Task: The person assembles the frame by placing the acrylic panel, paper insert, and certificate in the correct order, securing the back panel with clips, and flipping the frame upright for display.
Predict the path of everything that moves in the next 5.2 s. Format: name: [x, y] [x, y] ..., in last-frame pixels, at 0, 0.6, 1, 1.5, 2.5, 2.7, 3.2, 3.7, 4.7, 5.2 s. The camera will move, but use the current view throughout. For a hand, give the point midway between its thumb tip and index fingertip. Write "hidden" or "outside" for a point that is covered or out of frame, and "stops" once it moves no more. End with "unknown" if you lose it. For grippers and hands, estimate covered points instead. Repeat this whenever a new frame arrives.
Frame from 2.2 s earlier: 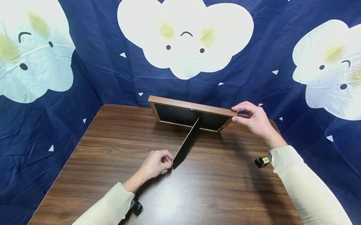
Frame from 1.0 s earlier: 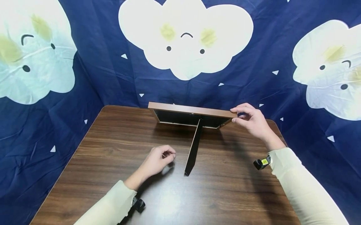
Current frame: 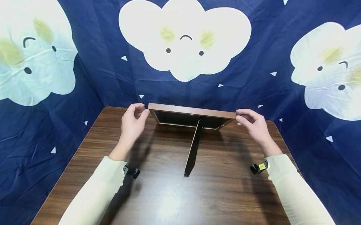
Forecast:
wooden picture frame with certificate and black stand: [191, 117] [190, 117] [190, 117] [190, 119] [187, 122] [187, 123] [186, 124] [187, 127] [188, 129] [190, 133]
left hand: [140, 108] [143, 106] [143, 104] [143, 100] [162, 103] [166, 104] [175, 107] [175, 112] [175, 115] [176, 117]
right hand: [233, 115] [231, 118] [229, 123] [226, 130] [216, 143] [213, 144] [207, 146] [198, 152] [189, 151] [184, 130]

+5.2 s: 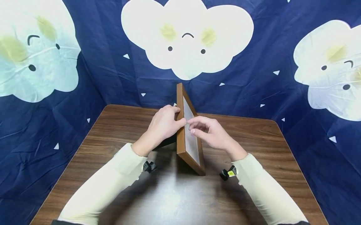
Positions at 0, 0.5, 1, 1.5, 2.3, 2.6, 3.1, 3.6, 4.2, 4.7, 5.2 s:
left hand: [177, 115] [179, 117] [181, 125] [175, 129] [166, 121] [163, 117] [159, 114] [155, 110] [153, 106] [155, 104] [155, 102]
right hand: [185, 128] [183, 115] [182, 110] [183, 107] [190, 104] [195, 102] [206, 99] [215, 98] [222, 102] [226, 107] [229, 109]

